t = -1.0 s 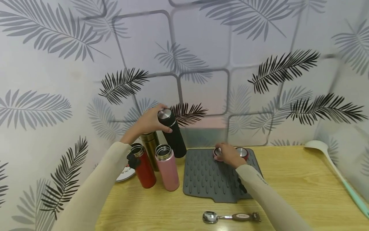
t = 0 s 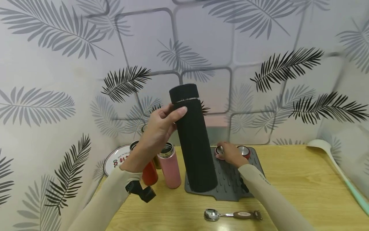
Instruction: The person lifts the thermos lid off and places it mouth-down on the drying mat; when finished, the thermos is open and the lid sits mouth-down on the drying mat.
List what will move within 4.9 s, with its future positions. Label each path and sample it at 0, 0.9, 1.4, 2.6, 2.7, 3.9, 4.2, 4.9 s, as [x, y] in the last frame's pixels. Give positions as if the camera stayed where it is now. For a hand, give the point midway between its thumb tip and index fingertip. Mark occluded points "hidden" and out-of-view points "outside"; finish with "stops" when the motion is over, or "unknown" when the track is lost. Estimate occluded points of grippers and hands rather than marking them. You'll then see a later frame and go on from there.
black thermos body: [195, 146] [194, 193] [191, 189] [193, 184] [192, 184] [190, 186] [191, 189] [189, 191]
black thermos lid: [184, 94] [208, 154] [212, 162] [216, 162] [214, 161] [213, 162] [215, 166] [211, 166]
left hand: [186, 109] [203, 157] [206, 165] [202, 169] [202, 168] [199, 170] [201, 173] [199, 174]
right hand: [215, 148] [209, 133] [204, 158] [207, 155] [209, 152] [211, 143] [209, 152] [208, 154]

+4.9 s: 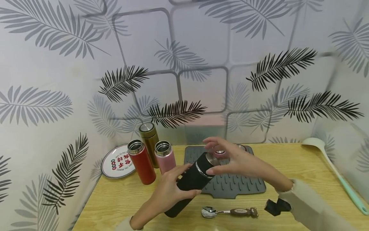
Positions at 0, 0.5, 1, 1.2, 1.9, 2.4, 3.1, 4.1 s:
black thermos body: [186, 189] [186, 189] [185, 189] [184, 189] [185, 190] [186, 190] [181, 182] [165, 178]
black thermos lid: [208, 164] [209, 165] [207, 165] [207, 165] [207, 165] [209, 165] [221, 151] [206, 148]
left hand: [197, 172] [196, 172] [195, 172] [195, 172] [195, 173] [197, 173] [187, 166] [167, 164]
right hand: [205, 152] [203, 154] [203, 163] [201, 158] [202, 159] [206, 161] [215, 148] [203, 144]

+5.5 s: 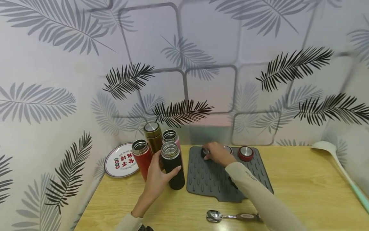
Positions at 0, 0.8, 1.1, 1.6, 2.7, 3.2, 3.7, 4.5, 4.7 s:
gold thermos body: [155, 142] [155, 142] [155, 142] [155, 142] [156, 147] [157, 146] [157, 146] [135, 107] [134, 109]
gold thermos lid: [152, 129] [152, 129] [152, 129] [152, 129] [152, 129] [153, 128] [153, 127] [119, 75] [115, 69]
left hand: [174, 154] [174, 154] [172, 153] [162, 146] [158, 124] [160, 129] [159, 130] [130, 86] [128, 83]

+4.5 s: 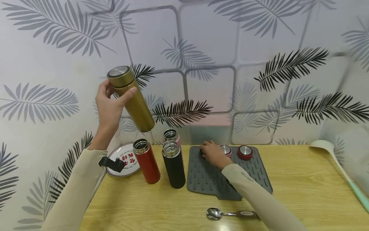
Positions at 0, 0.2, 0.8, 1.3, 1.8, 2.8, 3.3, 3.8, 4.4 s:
gold thermos body: [136, 107] [135, 108] [168, 150] [184, 172] [195, 177] [192, 189] stops
gold thermos lid: [121, 76] [117, 69] [170, 107] [198, 136] [205, 143] [212, 158] [215, 166] [215, 170] [215, 174]
left hand: [132, 86] [130, 83] [172, 117] [195, 140] [201, 147] [206, 168] [205, 173] [205, 175] [205, 177]
right hand: [201, 149] [201, 149] [202, 140] [197, 156] [197, 165] [223, 141] [212, 154] [210, 160] [211, 170]

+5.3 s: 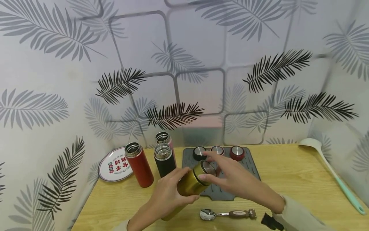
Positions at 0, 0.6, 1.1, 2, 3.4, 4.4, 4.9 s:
right hand: [200, 159] [199, 171] [202, 156] [198, 168] [201, 163] [200, 164] [202, 170]

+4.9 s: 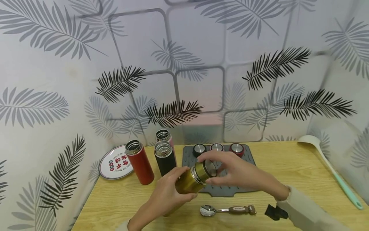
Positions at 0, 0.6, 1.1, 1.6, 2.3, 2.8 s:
gold thermos body: [183, 187] [185, 183] [182, 185] [169, 182] [151, 177] [149, 174]
gold thermos lid: [205, 170] [206, 164] [224, 148] [240, 153] [243, 163] [243, 161]
left hand: [194, 176] [196, 172] [190, 173] [175, 165] [155, 163] [153, 161]
right hand: [202, 167] [205, 161] [220, 146] [231, 151] [237, 161] [237, 159]

